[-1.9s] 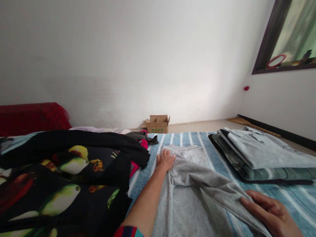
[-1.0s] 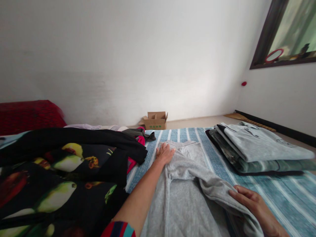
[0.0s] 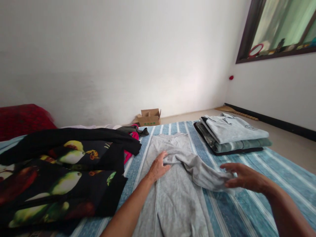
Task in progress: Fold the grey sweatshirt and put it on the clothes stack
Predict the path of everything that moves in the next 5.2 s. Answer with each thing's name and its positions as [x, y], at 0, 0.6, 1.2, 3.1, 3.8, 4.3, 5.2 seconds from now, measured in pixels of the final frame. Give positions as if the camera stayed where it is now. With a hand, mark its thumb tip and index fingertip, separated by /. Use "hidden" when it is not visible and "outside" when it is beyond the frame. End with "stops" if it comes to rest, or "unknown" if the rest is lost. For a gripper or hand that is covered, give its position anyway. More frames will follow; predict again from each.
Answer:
left hand: [168, 166]/[169, 154] [164, 159]/[168, 154] [163, 163]/[166, 162] [166, 164]/[167, 165] [167, 158]/[168, 162] [166, 161]/[167, 164] [166, 163]/[167, 163]
right hand: [226, 182]/[220, 170] [233, 152]/[235, 148] [232, 152]/[233, 149] [238, 160]/[244, 161] [231, 163]/[230, 162] [217, 179]/[214, 184] [213, 181]/[213, 187]

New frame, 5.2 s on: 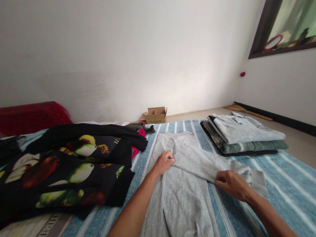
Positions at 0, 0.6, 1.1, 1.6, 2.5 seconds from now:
left hand: [171, 160]/[172, 160] [166, 163]/[171, 161] [167, 162]/[170, 165] [177, 148]/[177, 143] [184, 148]/[178, 142]
right hand: [219, 181]/[219, 187] [216, 180]/[218, 185] [217, 179]/[218, 184] [216, 179]/[218, 185] [240, 164]/[244, 171]

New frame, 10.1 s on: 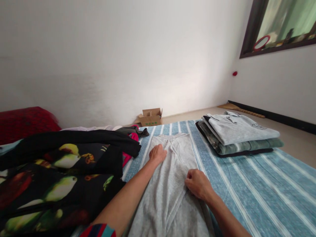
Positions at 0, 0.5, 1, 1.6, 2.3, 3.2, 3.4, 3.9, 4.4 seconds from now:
grey sweatshirt: [172, 184] [172, 184] [173, 183] [174, 184] [172, 186] [173, 207] [174, 208] stops
left hand: [165, 152]/[164, 151] [168, 150]/[166, 151] [170, 150]/[169, 149] [172, 145]/[169, 144] [171, 146]/[171, 143] outside outside outside outside
right hand: [190, 181]/[188, 183] [188, 181]/[187, 185] [186, 179]/[186, 186] [183, 175]/[186, 180] [176, 170]/[173, 167] [177, 173]/[175, 166] stops

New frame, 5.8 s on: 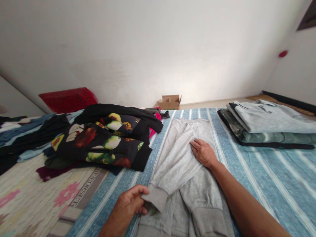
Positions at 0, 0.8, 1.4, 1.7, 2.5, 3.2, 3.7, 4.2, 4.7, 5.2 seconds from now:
grey sweatshirt: [187, 169] [187, 165] [187, 163] [188, 162] [187, 162] [186, 162] [187, 163] [188, 163] [187, 165] [186, 164]
left hand: [146, 198]/[149, 195] [173, 143]/[172, 146] unknown

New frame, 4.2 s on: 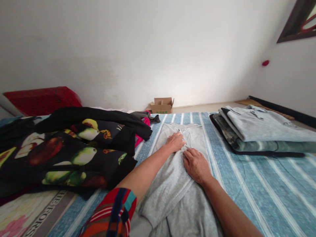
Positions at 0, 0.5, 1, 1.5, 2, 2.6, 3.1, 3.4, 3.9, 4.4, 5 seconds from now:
grey sweatshirt: [180, 176] [178, 180] [177, 180] [179, 181] [175, 188] [174, 205] [176, 200] [172, 200] [173, 200] [172, 207] [175, 213]
left hand: [185, 141]/[183, 140] [178, 143]/[181, 142] [161, 155]/[163, 155] [163, 158]/[160, 159] [153, 177]/[149, 182] [144, 230]/[148, 191] [135, 223]/[149, 204] [125, 222]/[136, 210] [124, 225]/[129, 219] outside outside/[157, 226]
right hand: [185, 158]/[183, 156] [186, 157]/[183, 152] [179, 157]/[180, 148] [172, 167]/[178, 150] [172, 172]/[178, 150] [169, 175]/[176, 158] [168, 176]/[175, 158] [167, 177]/[175, 158] [165, 181]/[175, 157] [165, 181]/[175, 157] unknown

